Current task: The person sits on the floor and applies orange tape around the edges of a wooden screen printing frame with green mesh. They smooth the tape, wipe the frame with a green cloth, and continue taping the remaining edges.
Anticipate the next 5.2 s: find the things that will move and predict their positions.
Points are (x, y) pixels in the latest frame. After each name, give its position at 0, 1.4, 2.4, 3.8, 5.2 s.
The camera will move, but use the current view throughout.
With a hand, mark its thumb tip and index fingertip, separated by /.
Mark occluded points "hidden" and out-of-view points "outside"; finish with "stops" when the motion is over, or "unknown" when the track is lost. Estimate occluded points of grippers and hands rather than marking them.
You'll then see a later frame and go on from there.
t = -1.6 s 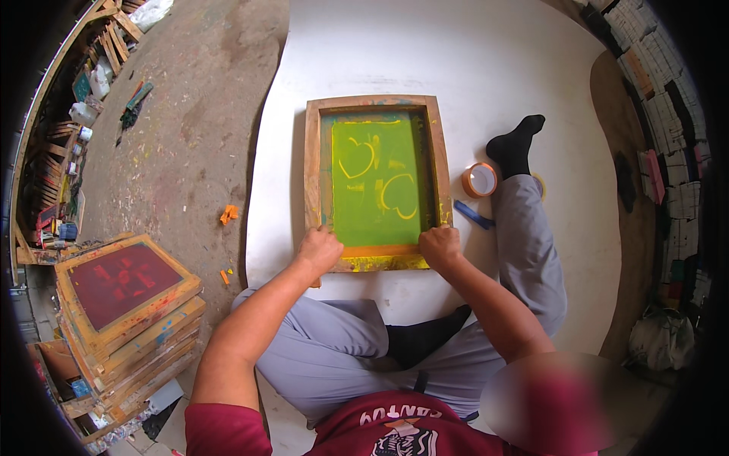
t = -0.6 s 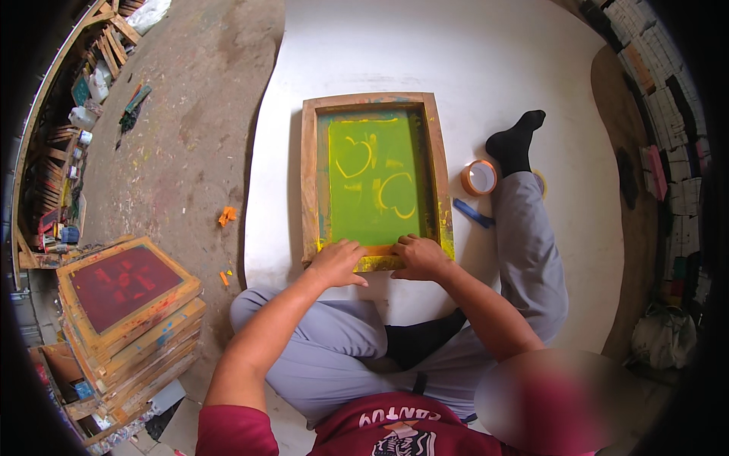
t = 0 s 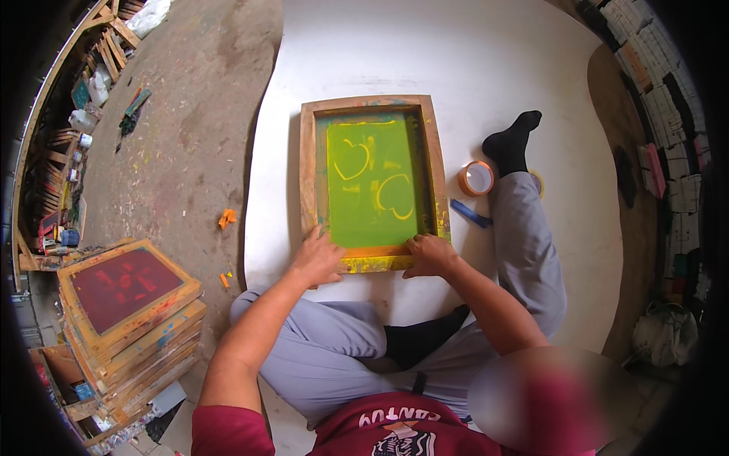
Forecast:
left hand: (342, 277)/(336, 254) (315, 240)/(302, 222) (316, 238)/(302, 218) (331, 267)/(331, 262) (314, 252)/(301, 221)
right hand: (407, 277)/(414, 248) (333, 277)/(330, 258) (395, 253)/(418, 244) (349, 276)/(350, 265) (328, 275)/(328, 250)

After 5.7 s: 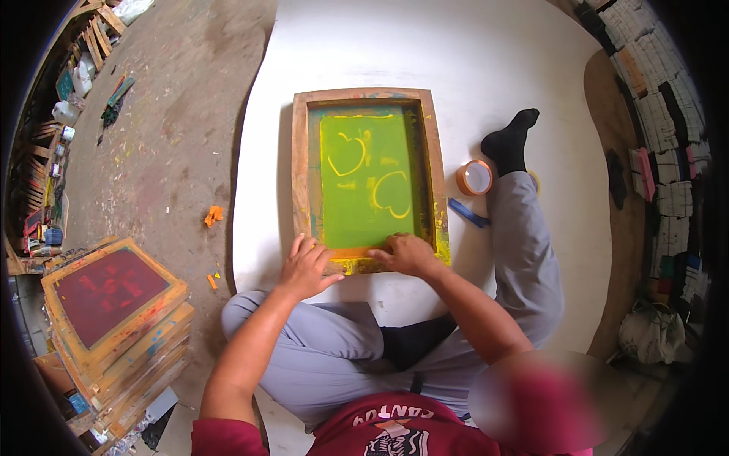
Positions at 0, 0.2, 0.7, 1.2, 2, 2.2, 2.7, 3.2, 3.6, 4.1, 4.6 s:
orange tape roll: (474, 178) (474, 178) (474, 178) (474, 178) (474, 178) (474, 178) (474, 178) (472, 176) (450, 168) (384, 226) (382, 227)
left hand: (339, 274)/(330, 250) (337, 278)/(330, 257) (333, 275)/(328, 261) (333, 273)/(327, 259) (336, 272)/(325, 256) (335, 270)/(325, 256) (335, 268)/(326, 254) (382, 266)/(367, 245) (380, 225)/(381, 224) (350, 197)/(362, 187) (357, 202)/(359, 192)
right hand: (371, 254)/(390, 251) (389, 245)/(410, 251) (367, 250)/(387, 256) (369, 247)/(387, 251) (374, 252)/(391, 251) (351, 260)/(368, 250) (359, 264)/(380, 249) (455, 195)/(463, 185) (453, 190)/(454, 183) (403, 243)/(402, 216) (398, 237)/(399, 213)

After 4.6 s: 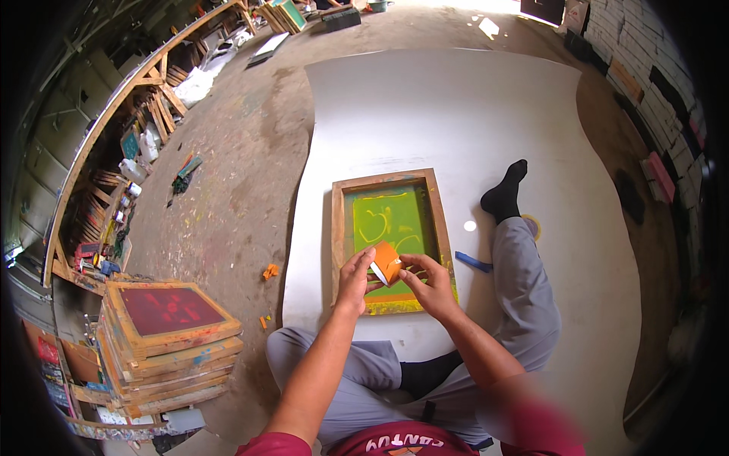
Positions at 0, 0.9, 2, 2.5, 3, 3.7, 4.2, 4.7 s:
orange tape roll: (385, 263) (389, 272) (395, 294) (398, 302) (412, 298) (432, 290) (457, 280) (466, 289)
left hand: (371, 250)/(376, 247) (383, 253)/(384, 257) (380, 277)/(391, 282) (395, 286)/(393, 285) (394, 276)/(395, 282) (361, 286)/(358, 291) (340, 286)/(340, 292) (340, 295)/(339, 300)
right hand: (401, 273)/(402, 257) (402, 285)/(400, 274) (406, 295)/(402, 289) (401, 295)/(392, 284) (411, 312)/(421, 292) (436, 303)/(432, 285) (455, 298)/(457, 273) (466, 306)/(468, 284)

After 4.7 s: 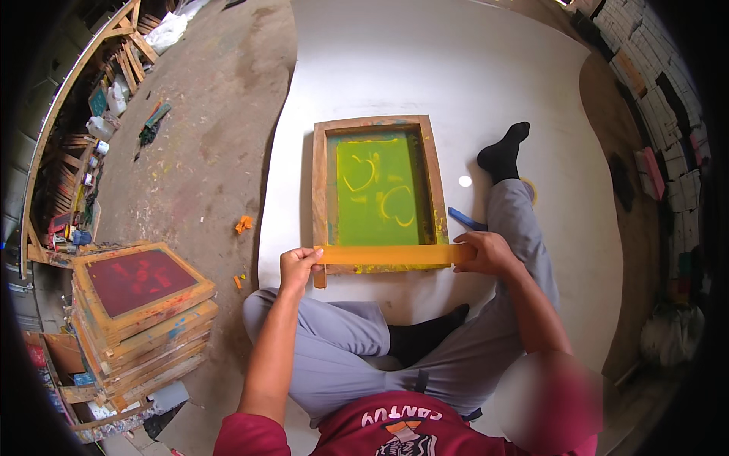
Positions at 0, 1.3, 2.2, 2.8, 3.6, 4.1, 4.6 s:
blue utility knife: (466, 220) (466, 220) (466, 220) (460, 216) (448, 258) (444, 258) (447, 272)
left hand: (321, 251)/(320, 256) (335, 263)/(328, 264) stops
right hand: (460, 269)/(463, 246) (457, 259)/(462, 253) (431, 280)/(440, 243) (460, 221)/(470, 212) (451, 270)/(449, 251) (449, 272)/(447, 251) (450, 288)/(448, 267)

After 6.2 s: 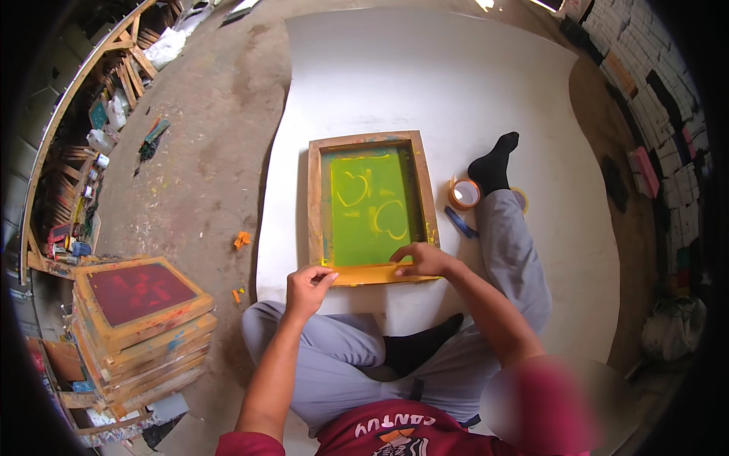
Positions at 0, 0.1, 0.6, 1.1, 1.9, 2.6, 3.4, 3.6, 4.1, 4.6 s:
strip of orange tape: (370, 275) (372, 273) (371, 253) (379, 261) (380, 281) (376, 268) (374, 269) (373, 267) (377, 271) (377, 277)
left hand: (333, 274)/(329, 272) (337, 275)/(334, 273) (314, 252)/(311, 252) (328, 260)/(325, 263) (329, 282)/(324, 285) (323, 272)/(319, 273) (322, 275)/(315, 264) (319, 270)/(312, 264) (324, 275)/(319, 274) (326, 280)/(324, 278)
right hand: (403, 265)/(402, 252) (402, 276)/(403, 265) (423, 252)/(425, 245) (428, 255)/(432, 252) (434, 270)/(440, 266) (431, 259)/(434, 257) (430, 260)/(432, 256) (430, 258)/(433, 249) (431, 266)/(433, 263) (431, 272)/(430, 270)

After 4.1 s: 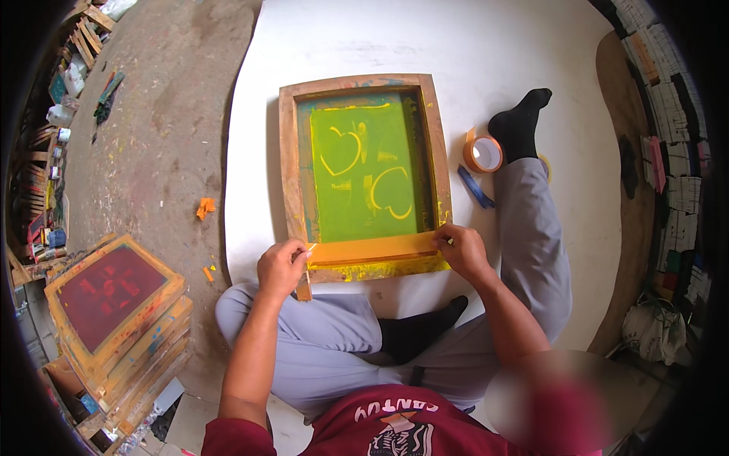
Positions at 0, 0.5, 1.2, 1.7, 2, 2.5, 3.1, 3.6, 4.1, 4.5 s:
left hand: (308, 253)/(301, 252) (310, 256)/(309, 254) (313, 262)/(313, 260) (310, 262)/(312, 261) (310, 261)/(311, 263) (310, 262)/(307, 262) (308, 260)/(307, 260) (335, 278)/(326, 256) (322, 279)/(320, 263) (334, 281)/(335, 259)
right hand: (437, 241)/(439, 237) (435, 246)/(434, 243) (436, 248)/(434, 245) (433, 250)/(431, 247) (433, 249)/(430, 247) (435, 246)/(432, 245) (434, 246)/(436, 246) (424, 266)/(424, 244) (430, 257)/(425, 249) (422, 261)/(418, 249)

